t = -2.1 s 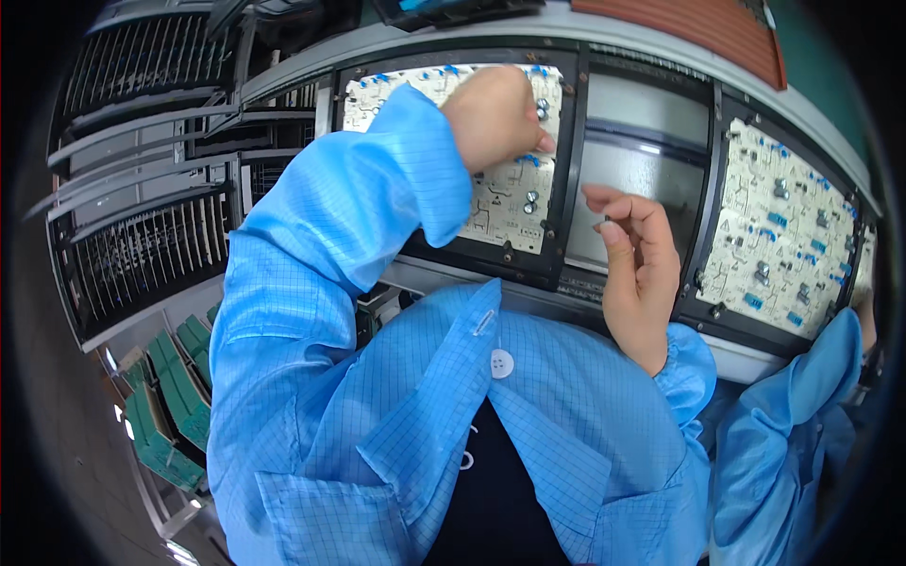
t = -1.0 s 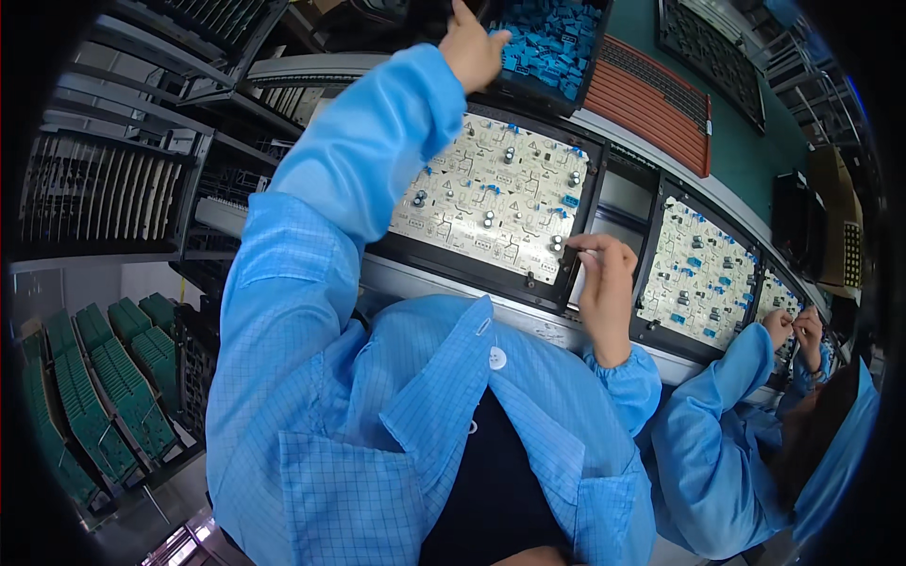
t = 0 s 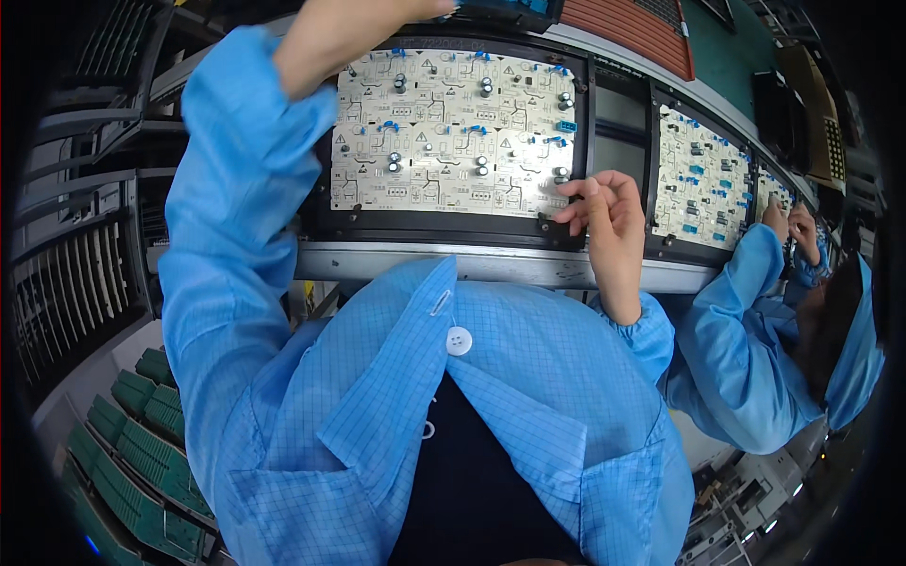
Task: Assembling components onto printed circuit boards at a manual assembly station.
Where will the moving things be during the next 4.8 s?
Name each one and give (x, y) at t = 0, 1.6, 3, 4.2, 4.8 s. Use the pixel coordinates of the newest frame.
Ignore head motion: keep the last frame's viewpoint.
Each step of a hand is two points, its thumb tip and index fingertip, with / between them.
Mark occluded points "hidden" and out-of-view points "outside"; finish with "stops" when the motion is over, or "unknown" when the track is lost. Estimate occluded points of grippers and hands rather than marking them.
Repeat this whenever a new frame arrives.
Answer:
blue pin connector: hidden (312, 88) (429, 152) (466, 174) (527, 187)
small black capacitor: (596, 185) (543, 165) hidden hidden hidden
left hand: (455, 3)/outside (307, 73)/(320, 61) (402, 157)/(411, 138) (443, 181)/(449, 165) (554, 201)/(566, 196)
right hand: (592, 182)/(588, 179) (534, 155)/(542, 165) (655, 24)/(654, 21) (605, 128)/(605, 116) (622, 180)/(612, 176)

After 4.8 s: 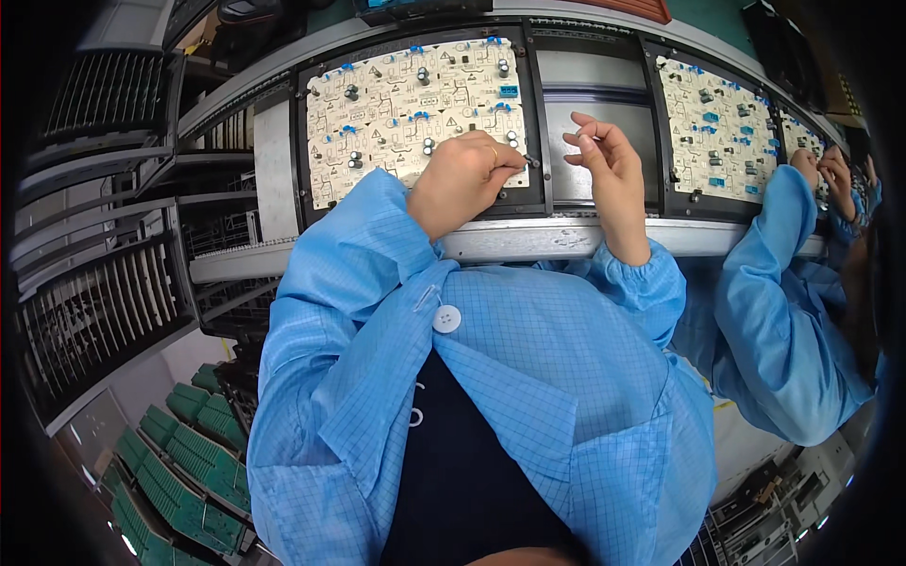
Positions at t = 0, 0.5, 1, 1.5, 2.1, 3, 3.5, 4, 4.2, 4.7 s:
blue pin connector: (476, 157) (527, 161) hidden hidden (568, 160) stops
blue pin connector: hidden hidden hidden hidden hidden (359, 46) (326, 98) (335, 102) (331, 104) (320, 97)
small black capacitor: (580, 133) (576, 138) (579, 145) (582, 146) hidden hidden (536, 130) (485, 54) (451, 49) (459, 56)
left hand: (512, 169)/(522, 161) (513, 182)/(524, 171) (512, 170)/(495, 170) (511, 169)/(489, 173) outside (344, 38)/(358, 36) (319, 91)/(336, 86) (328, 107)/(344, 91) (323, 104)/(337, 89) (316, 101)/(329, 83)
right hand: (583, 135)/(575, 134) (580, 138)/(572, 134) (584, 147)/(576, 139) (585, 148)/(578, 139) (574, 189)/(569, 184) (550, 143)/(550, 148) (534, 133)/(537, 142) (481, 56)/(494, 64) (452, 51)/(462, 64) (464, 54)/(472, 71)

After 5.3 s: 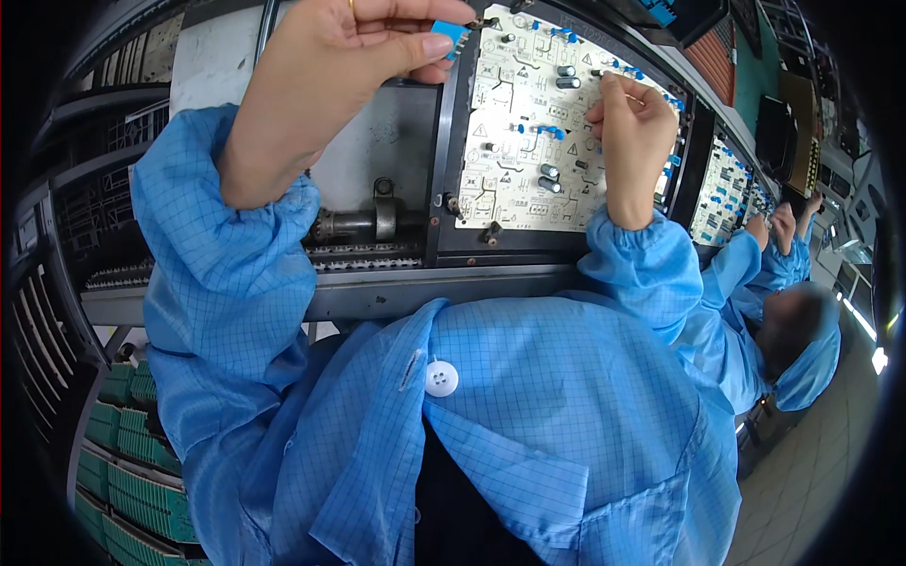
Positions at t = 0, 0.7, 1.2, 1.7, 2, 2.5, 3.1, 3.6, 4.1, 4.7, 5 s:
blue pin connector: (449, 38) (431, 26) (449, 88) (512, 146) (602, 139) (640, 145) (635, 139) stops
small black capacitor: hidden hidden hidden hidden (683, 177) (690, 190) (693, 202) (698, 211) (707, 227) (676, 222) (635, 204)
left hand: (436, 44)/(460, 19) (413, 37)/(427, 16) (417, 66)/(426, 35) (465, 135)/(473, 99) (565, 129)/(576, 90) (611, 130)/(619, 122) (608, 127)/(602, 117) (592, 129)/(573, 112) (640, 20)/outside outside outside
right hand: (608, 76)/(605, 86) (593, 98)/(594, 100) (713, 25)/(716, 24) (738, 82)/(735, 77) (683, 180)/(676, 171) (694, 194)/(686, 181) (697, 205)/(691, 193) (699, 211)/(696, 203) (707, 230)/(705, 221) (681, 228)/(673, 217) (642, 209)/(630, 202)

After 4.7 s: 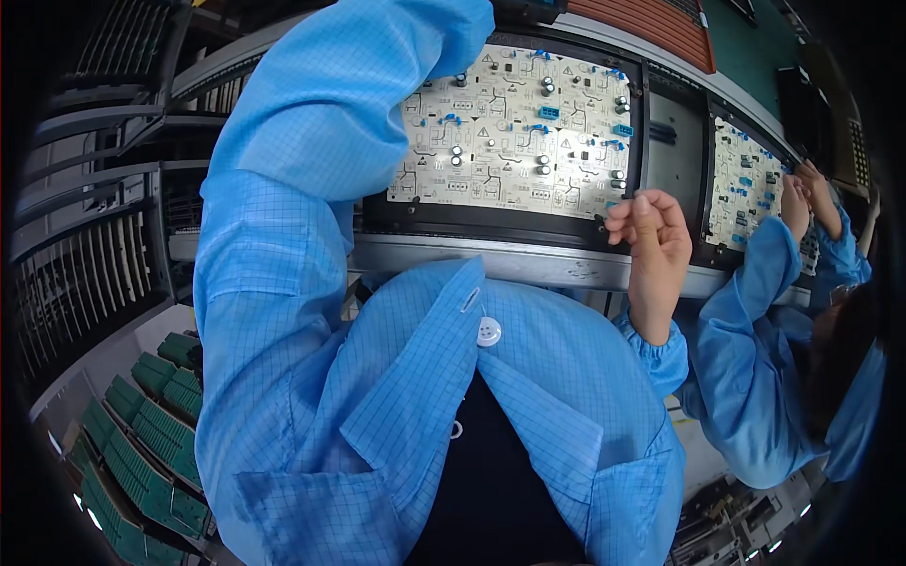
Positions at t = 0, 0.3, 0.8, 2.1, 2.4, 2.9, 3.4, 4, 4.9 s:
blue pin connector: hidden hidden (376, 79) (371, 89) (368, 84) (365, 87) (357, 86) (356, 90) (314, 100)
small black capacitor: (638, 195) (566, 175) (526, 142) (520, 140) (516, 151) (513, 154) (518, 153) (519, 158) hidden
left hand: outside outside (365, 78)/(384, 69) (365, 75)/(380, 70) (356, 84)/(376, 77) (351, 85)/(372, 78) (348, 85)/(366, 77) (345, 88)/(366, 80) (309, 104)/(317, 87)
right hand: (644, 201)/(636, 192) (570, 178)/(563, 176) (523, 145)/(527, 157) (520, 138)/(526, 155) (517, 148)/(528, 157) (515, 151)/(526, 159) (519, 155)/(532, 162) (522, 157)/(535, 164) outside

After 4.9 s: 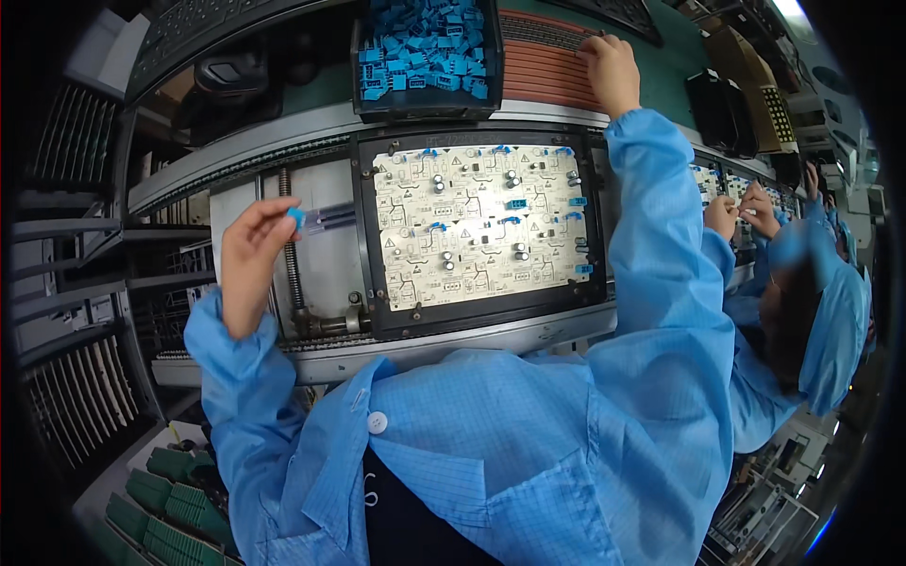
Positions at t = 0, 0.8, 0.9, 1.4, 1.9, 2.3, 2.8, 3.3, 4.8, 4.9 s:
blue pin connector: (296, 218) (495, 257) (526, 267) (538, 271) (549, 274) (551, 270) (558, 271) (537, 272) stops
small black capacitor: hidden hidden (652, 163) (638, 250) (630, 256) (623, 257) (624, 260) (627, 266) (574, 264) (549, 262)
left hand: (292, 223)/(295, 204) (483, 259)/(488, 246) (507, 262)/(509, 256) (512, 272)/(518, 267) (514, 272)/(515, 266) (513, 282)/(525, 271) (525, 278)/(526, 271) (507, 273)/(488, 275) (399, 60)/(402, 48) (405, 63)/(414, 46)
right hand: (585, 53)/(586, 49) (626, 104)/(624, 93) (653, 167)/(648, 154) (641, 252)/(639, 242) (630, 258)/(633, 250) (624, 258)/(626, 252) (624, 262)/(628, 255) (626, 268)/(629, 260) (577, 269)/(576, 260) (551, 269)/(549, 261)

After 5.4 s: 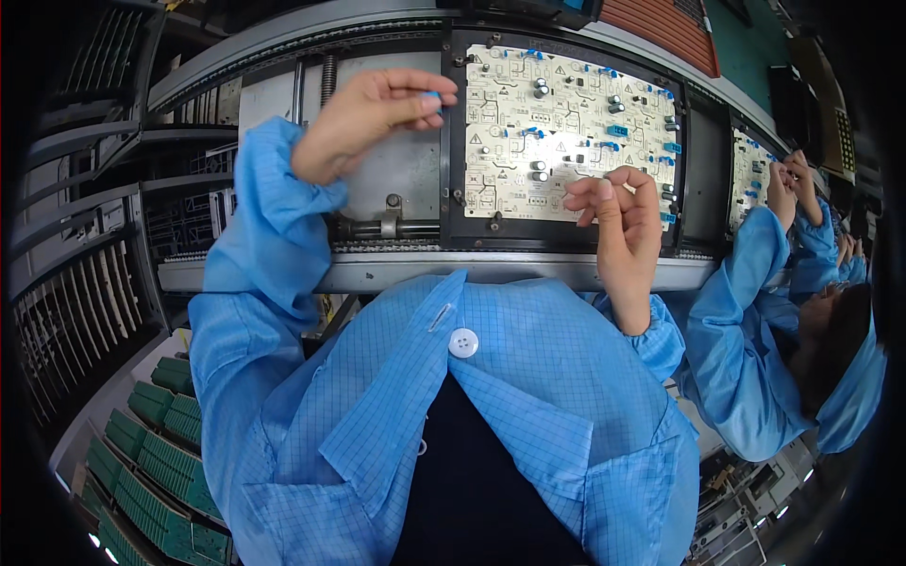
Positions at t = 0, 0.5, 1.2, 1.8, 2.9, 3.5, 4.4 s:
blue pin connector: (432, 98) (430, 111) (402, 80) (396, 82) (381, 86) (397, 76) (551, 118)
small black capacitor: (604, 178) (541, 82) (521, 71) (513, 73) hidden hidden hidden
left hand: (441, 103)/(452, 88) (435, 119)/(454, 103) (395, 75)/(421, 69) (388, 76)/(415, 66) (373, 83)/(388, 74) (396, 75)/(404, 63) (544, 116)/(550, 109)
right hand: (604, 185)/(604, 178) (542, 80)/(544, 90) (528, 66)/(536, 84) (521, 71)/(524, 85) (670, 9)/(672, 8) outside (675, 211)/(676, 201)

